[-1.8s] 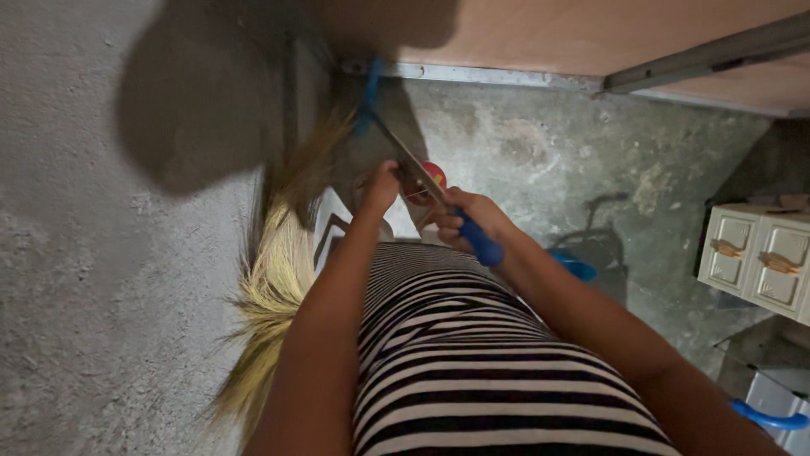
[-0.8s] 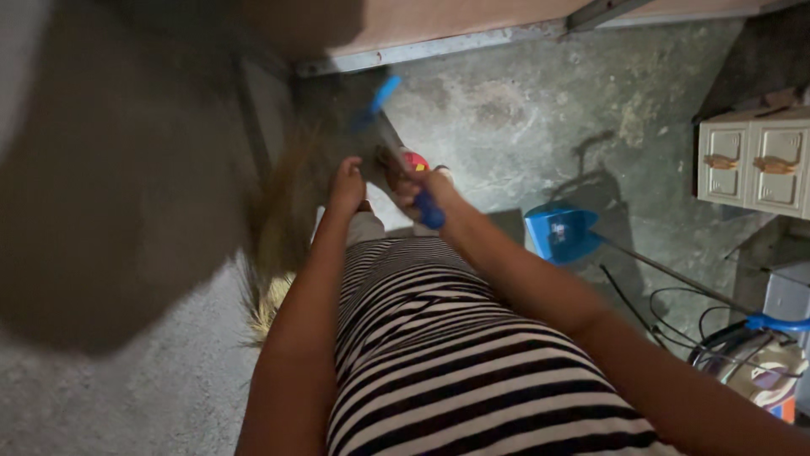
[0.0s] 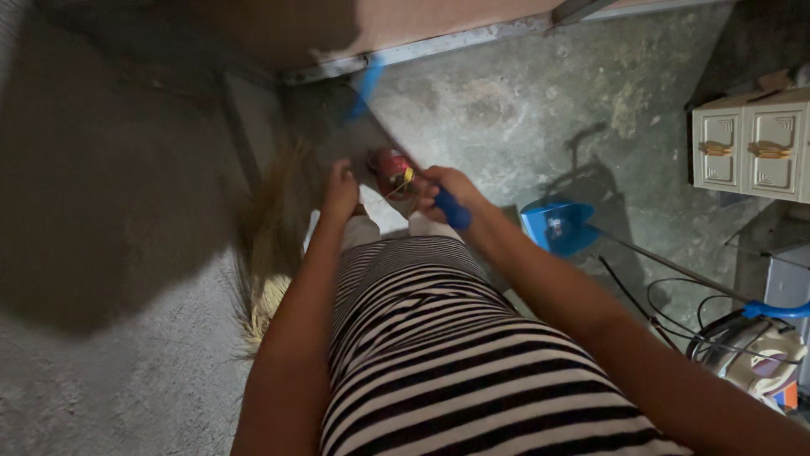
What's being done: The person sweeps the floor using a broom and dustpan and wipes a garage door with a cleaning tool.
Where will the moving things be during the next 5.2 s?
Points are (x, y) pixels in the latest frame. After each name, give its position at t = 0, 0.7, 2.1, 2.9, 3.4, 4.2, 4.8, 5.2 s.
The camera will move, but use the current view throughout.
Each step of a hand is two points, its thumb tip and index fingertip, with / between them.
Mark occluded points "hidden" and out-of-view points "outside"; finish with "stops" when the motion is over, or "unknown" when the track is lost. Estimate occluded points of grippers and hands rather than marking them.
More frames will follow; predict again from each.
blue broom with metal handle: (397, 147) (401, 139) (453, 153) (499, 142) (458, 147) (479, 139) (489, 135) (517, 130)
red fire extinguisher: (392, 171) (397, 171) (408, 171) (409, 174) (417, 173) (426, 161) (425, 160) (410, 171)
left hand: (348, 172)/(349, 162) (353, 176)/(354, 166) (391, 174)/(388, 164) (374, 178)/(373, 170) (404, 173)/(405, 165) (426, 161)/(425, 155) (438, 156)/(439, 152) (433, 157)/(432, 154)
right hand: (424, 171)/(423, 176) (433, 165)/(441, 175) (477, 179)/(478, 184) (525, 158)/(526, 162) (477, 168)/(479, 174) (502, 168)/(502, 173) (503, 167)/(503, 176) (521, 141)/(519, 142)

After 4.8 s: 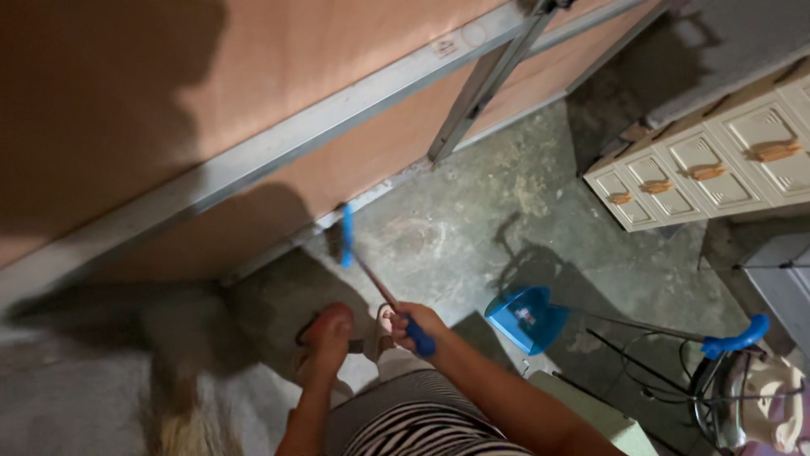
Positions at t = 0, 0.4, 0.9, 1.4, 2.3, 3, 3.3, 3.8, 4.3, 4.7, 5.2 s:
blue broom with metal handle: (377, 282) (391, 274) (383, 287) (350, 302) outside (418, 367) (505, 390) (503, 349) (511, 344) (535, 339) (567, 326)
red fire extinguisher: (332, 323) (321, 339) hidden hidden hidden hidden hidden hidden hidden hidden hidden
left hand: (341, 316)/(344, 311) (339, 318)/(338, 315) (392, 256)/(369, 219) (371, 281)/(353, 254) outside outside outside (658, 451)/outside (662, 443)/(693, 454) (661, 437)/outside (684, 421)/(723, 432)
right hand: (401, 305)/(404, 314) (399, 281)/(396, 283) (383, 217)/(363, 220) (347, 317)/(344, 262) outside outside outside outside outside outside/(726, 455) outside

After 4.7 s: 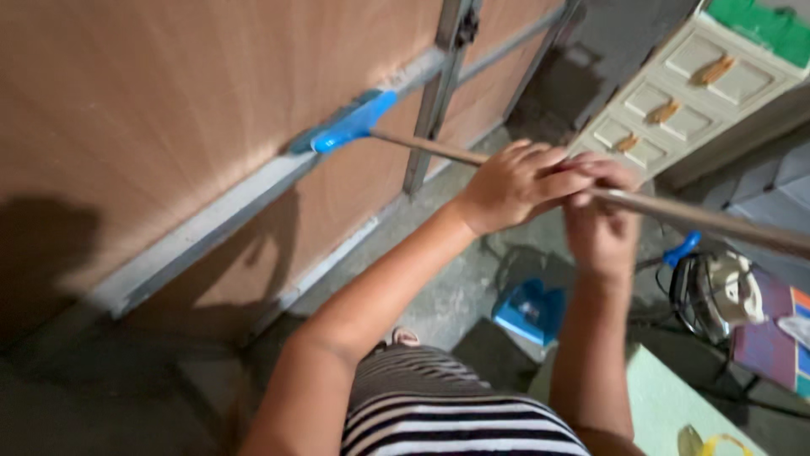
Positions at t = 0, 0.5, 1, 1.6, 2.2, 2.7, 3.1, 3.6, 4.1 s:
blue broom with metal handle: (478, 160) (490, 141) (498, 136) (529, 119) (532, 97) (538, 77) (561, 85) (576, 90) (552, 105)
left hand: (567, 195)/(587, 176) (574, 180)/(586, 166) (574, 171)/(588, 155) (580, 145)/(583, 136) (581, 122)/(588, 115) (599, 111)/(603, 111) (636, 124)/(648, 115) (652, 115)/(660, 114) (620, 114)/(641, 92)
right hand: (574, 190)/(586, 169) (578, 184)/(590, 167) (575, 173)/(586, 153) (567, 143)/(580, 123) (578, 120)/(591, 101) (592, 112)/(609, 93) (636, 116)/(653, 103) (653, 113)/(673, 98) (631, 108)/(648, 92)

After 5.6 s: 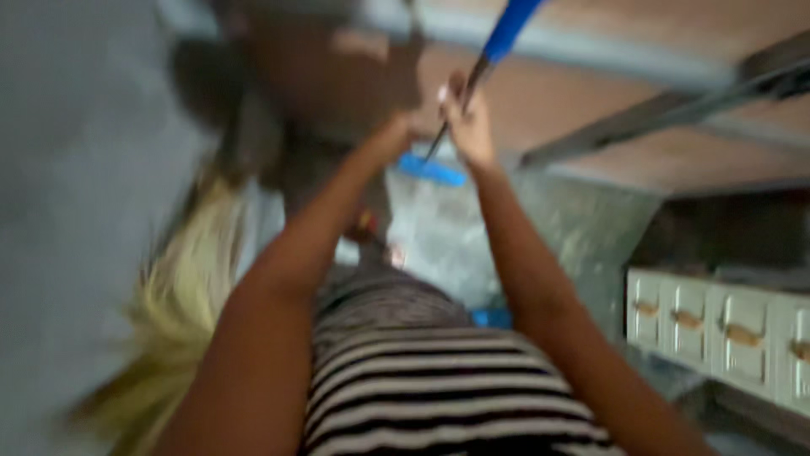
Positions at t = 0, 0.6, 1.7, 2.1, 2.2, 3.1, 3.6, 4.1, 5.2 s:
blue broom with metal handle: (456, 114) (412, 130) (364, 153) (368, 171) (367, 170) (329, 136) (330, 138) (321, 131) (313, 265)
red fire extinguisher: (367, 228) (363, 189) (357, 190) (359, 196) (360, 195) (322, 162) (306, 134) (289, 106) (295, 119)
left hand: (434, 136)/(444, 131) (381, 160)/(377, 152) (378, 209)/(376, 213) (373, 210)/(371, 213) (370, 206)/(369, 209) (328, 140)/(329, 141) (313, 114)/(316, 113) (291, 53)/(294, 46) (293, 255)/(302, 259)
right hand: (444, 104)/(448, 100) (398, 108)/(406, 95) (341, 150)/(343, 141) (336, 162)/(352, 168) (335, 162)/(352, 169) (306, 128)/(304, 127) (310, 132)/(311, 135) (306, 129)/(305, 128) (313, 267)/(301, 263)

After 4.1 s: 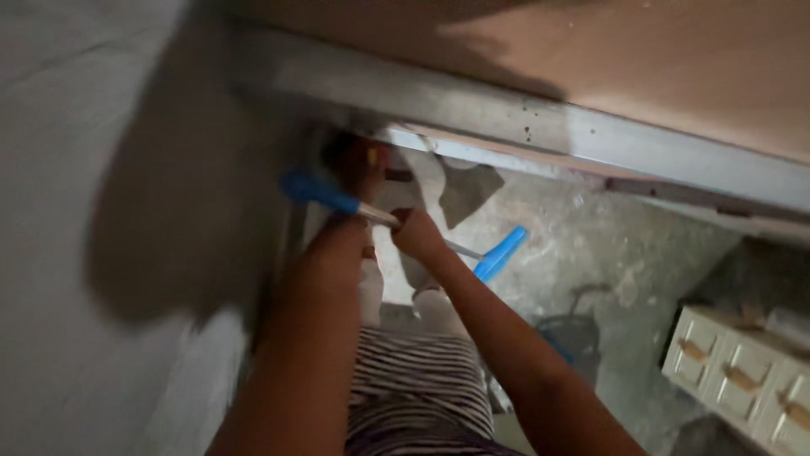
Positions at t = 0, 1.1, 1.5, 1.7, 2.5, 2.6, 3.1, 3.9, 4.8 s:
blue broom with metal handle: (411, 228) (405, 416) outside outside outside outside outside outside outside
fan-shaped straw broom: (254, 385) (254, 385) (254, 385) (254, 385) (291, 381) (299, 384) (348, 387) (383, 339) (289, 269)
left hand: (392, 147)/(394, 133) (396, 433)/(402, 430) outside outside outside outside outside outside (416, 453)/outside
right hand: (394, 226)/(391, 221) (397, 400)/(384, 393) (321, 425)/(312, 424) (295, 415)/(293, 399) (280, 366)/(288, 352) (293, 369)/(298, 356) (345, 376)/(343, 366) (380, 315)/(379, 309) (285, 233)/(285, 214)

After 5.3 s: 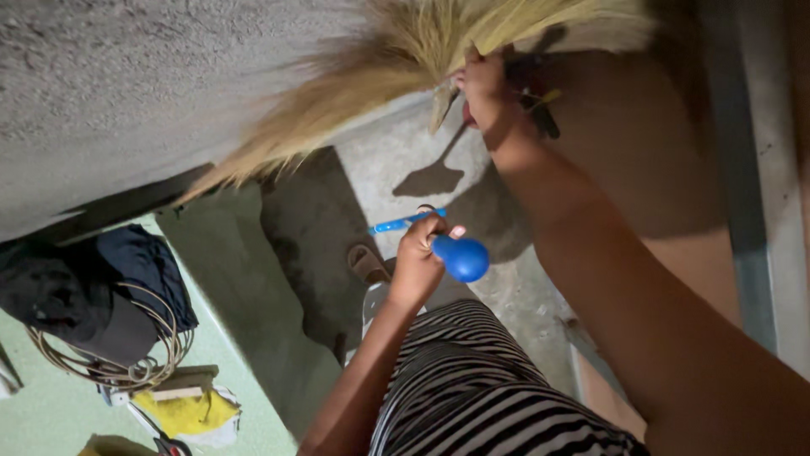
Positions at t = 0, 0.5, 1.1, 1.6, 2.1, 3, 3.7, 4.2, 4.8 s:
blue broom with metal handle: (428, 236) (419, 234) (369, 241) (328, 264) (297, 254) (388, 332) (371, 338) (313, 268) (353, 329)
fan-shaped straw broom: (449, 61) (433, 64) stops
left hand: (463, 233)/(445, 241) (463, 227)/(442, 231) (423, 282)/(409, 256) (345, 307)/(356, 300) (312, 273)/(316, 265) (436, 381)/(434, 373) (427, 388)/(424, 377) (391, 348)/(383, 343) (373, 376)/(364, 375)
right hand: (468, 44)/(467, 47) (446, 105)/(467, 80) (406, 246)/(395, 246) (359, 275)/(369, 279) (351, 252)/(357, 254) (412, 333)/(414, 335) (421, 328)/(416, 324) (340, 274)/(321, 258) (378, 327)/(382, 323)

